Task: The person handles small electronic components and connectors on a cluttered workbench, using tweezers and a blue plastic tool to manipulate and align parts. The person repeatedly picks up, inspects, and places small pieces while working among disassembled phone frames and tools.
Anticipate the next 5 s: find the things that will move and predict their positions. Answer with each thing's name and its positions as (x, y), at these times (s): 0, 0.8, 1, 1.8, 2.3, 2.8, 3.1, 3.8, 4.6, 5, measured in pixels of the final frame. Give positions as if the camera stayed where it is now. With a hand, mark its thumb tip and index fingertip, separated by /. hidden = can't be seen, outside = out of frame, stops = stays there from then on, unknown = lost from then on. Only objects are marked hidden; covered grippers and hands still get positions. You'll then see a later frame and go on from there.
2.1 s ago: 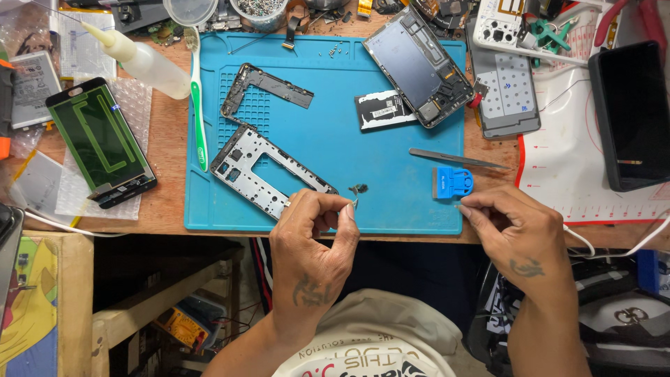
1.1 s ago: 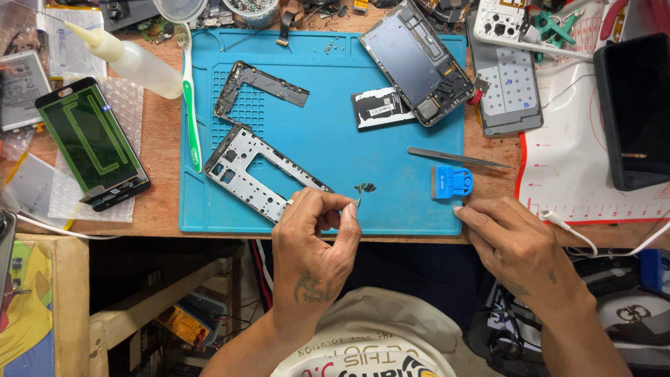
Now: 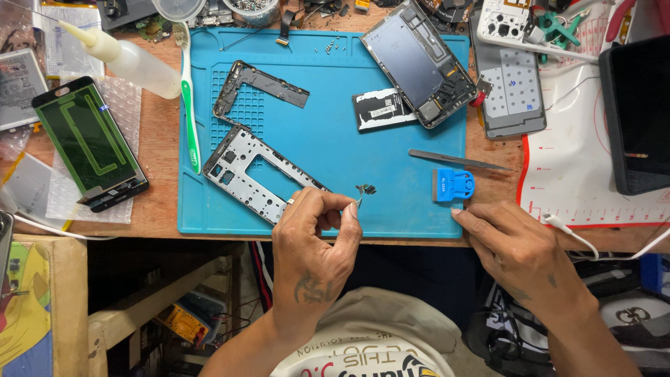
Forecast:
small flex cable with white connector tab: (365, 192) (364, 191) (361, 192) (361, 195) (348, 189) (353, 196) (353, 199) (384, 218) (379, 213) (377, 209)
left hand: (352, 208)/(350, 210) (354, 208)/(352, 210) (352, 209)/(350, 210) (350, 211)/(348, 212) (354, 209)/(349, 207) (348, 207)/(345, 202) (344, 208)/(344, 199) (377, 225)/(374, 217) (376, 217)/(374, 213) (372, 216)/(369, 215)
right hand: (464, 231)/(458, 210) (464, 231)/(455, 210) (464, 228)/(457, 210) (462, 221)/(457, 204) (462, 216)/(475, 215) (470, 211)/(480, 207) (470, 207)/(481, 204) (401, 226)/(403, 206) (389, 218)/(398, 201) (392, 213)/(399, 195)

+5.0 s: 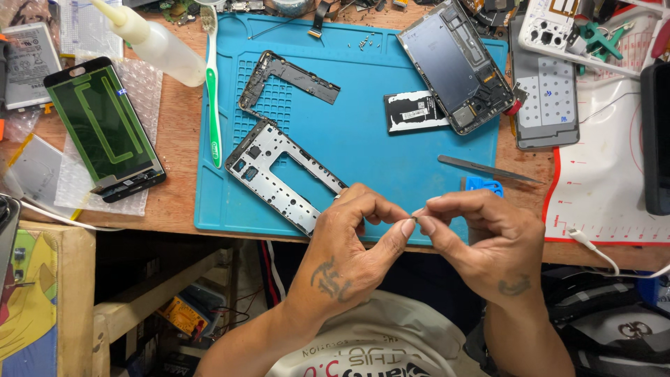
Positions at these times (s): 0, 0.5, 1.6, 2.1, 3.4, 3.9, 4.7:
small flex cable with white connector tab: (412, 217) (407, 213) (405, 218) (406, 219) (404, 215) (404, 215) (387, 202)
left hand: (411, 225)/(405, 222) (403, 214)/(400, 218) (405, 212)/(400, 223) (405, 215)/(399, 223) (402, 222)/(402, 220) (402, 222)/(400, 220) (367, 207)/(361, 193)
right hand: (426, 221)/(435, 202) (420, 218)/(423, 195) (415, 224)/(414, 211) (414, 224)/(415, 214) (416, 225)/(414, 214) (417, 226)/(414, 213) (401, 213)/(404, 200)

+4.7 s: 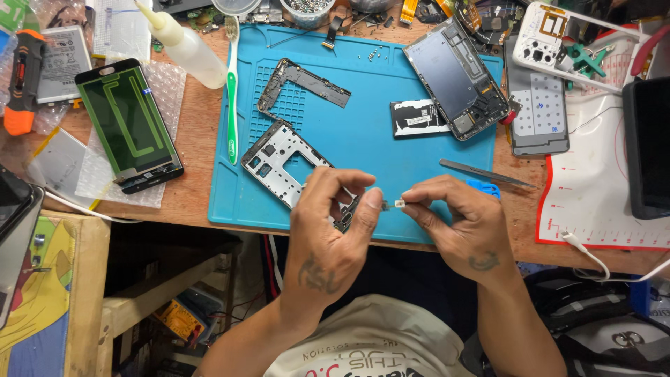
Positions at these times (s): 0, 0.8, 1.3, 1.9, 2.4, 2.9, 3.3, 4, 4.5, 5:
small flex cable with white connector tab: (392, 204) (409, 194) (393, 190) (397, 185) stops
left hand: (378, 195)/(372, 185) (327, 236)/(326, 225) (248, 309)/(244, 307) outside outside outside outside outside outside outside
right hand: (406, 210)/(409, 198) (428, 200)/(430, 183) (375, 211)/(385, 201) outside/(57, 368) outside outside outside outside outside (253, 26)/(251, 4)

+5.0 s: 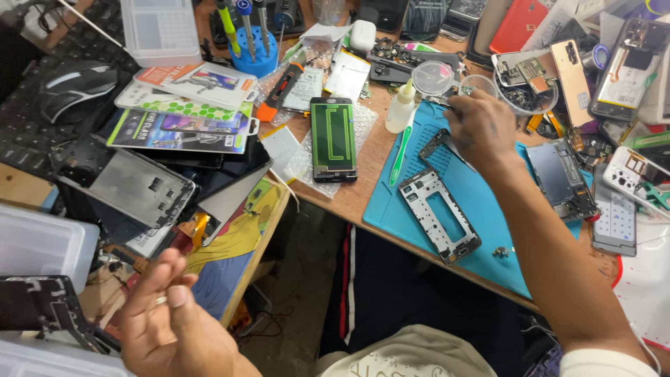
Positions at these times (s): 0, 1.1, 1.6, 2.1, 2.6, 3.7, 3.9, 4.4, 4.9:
small flex cable with dark connector board: (254, 199) (254, 199) (254, 199) hidden hidden (274, 220) (302, 244) (388, 273) (435, 298)
small silver phone board piece: (437, 103) (454, 114) (445, 122) stops
left hand: (178, 284)/(165, 272) (180, 271)/(178, 264) (171, 262)/(152, 242) (133, 298)/(112, 281) (262, 320)/(275, 303) (193, 249)/(195, 230) (228, 250)/(269, 232) (365, 276)/(370, 275) (431, 284)/(426, 294)
right hand: (446, 114)/(450, 102) (459, 123)/(463, 124) (360, 183)/(358, 173) (230, 215)/(223, 205) (187, 221)/(188, 208) (268, 232)/(264, 224) (303, 254)/(298, 252) (406, 273)/(403, 279) (470, 299)/(462, 307)

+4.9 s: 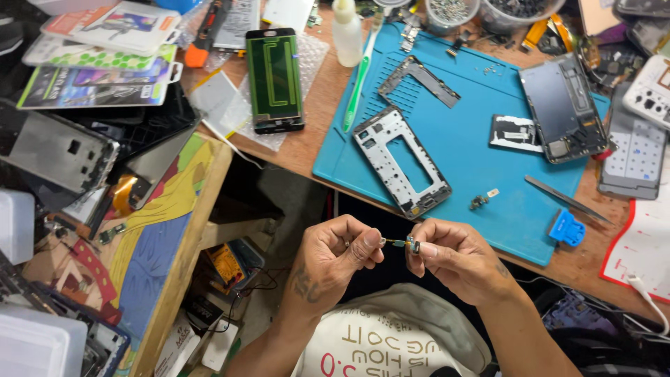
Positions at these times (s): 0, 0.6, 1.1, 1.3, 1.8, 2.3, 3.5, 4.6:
small flex cable with dark connector board: (402, 244) (425, 254) (424, 259) (423, 265) (439, 264) (436, 265) (455, 263) (461, 264)
left hand: (374, 235)/(376, 245) (414, 235)/(412, 246) (417, 240)/(417, 242) (425, 244)/(421, 249) (443, 250)/(442, 255) (446, 252)/(443, 257) (468, 248)/(464, 251) (475, 249)/(474, 248)
right hand: (427, 245)/(420, 254) (459, 260)/(453, 261) (456, 267)/(452, 268) (452, 277)/(447, 265) (454, 270)/(459, 242) (452, 268)/(452, 259) (470, 264)/(469, 261) (480, 265)/(477, 263)

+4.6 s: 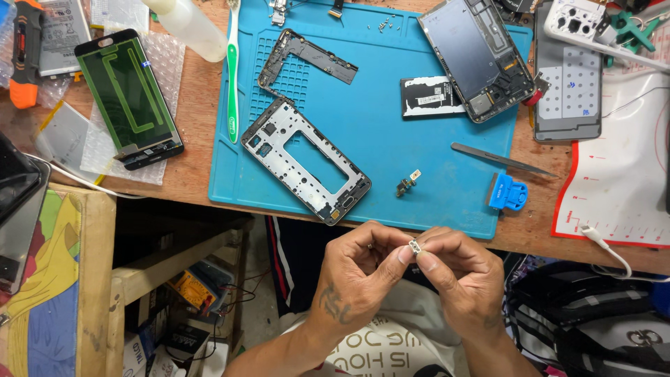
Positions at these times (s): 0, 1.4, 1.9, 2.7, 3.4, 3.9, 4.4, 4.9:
small flex cable with dark connector board: (415, 247) (428, 227) (418, 223) (433, 236) (452, 230) stops
blue plastic razor scraper: (508, 193) (520, 191) (529, 206) (564, 201) (480, 229) stops
left hand: (408, 250)/(411, 245) (424, 232)/(426, 224) (414, 228)/(416, 223) (430, 238)/(430, 233) (446, 229)/(443, 233) (446, 229)/(443, 235) stops
right hand: (424, 257)/(422, 255) (519, 212)/(542, 175) (520, 214)/(542, 200) (559, 210)/(569, 193) (472, 236)/(484, 206) stops

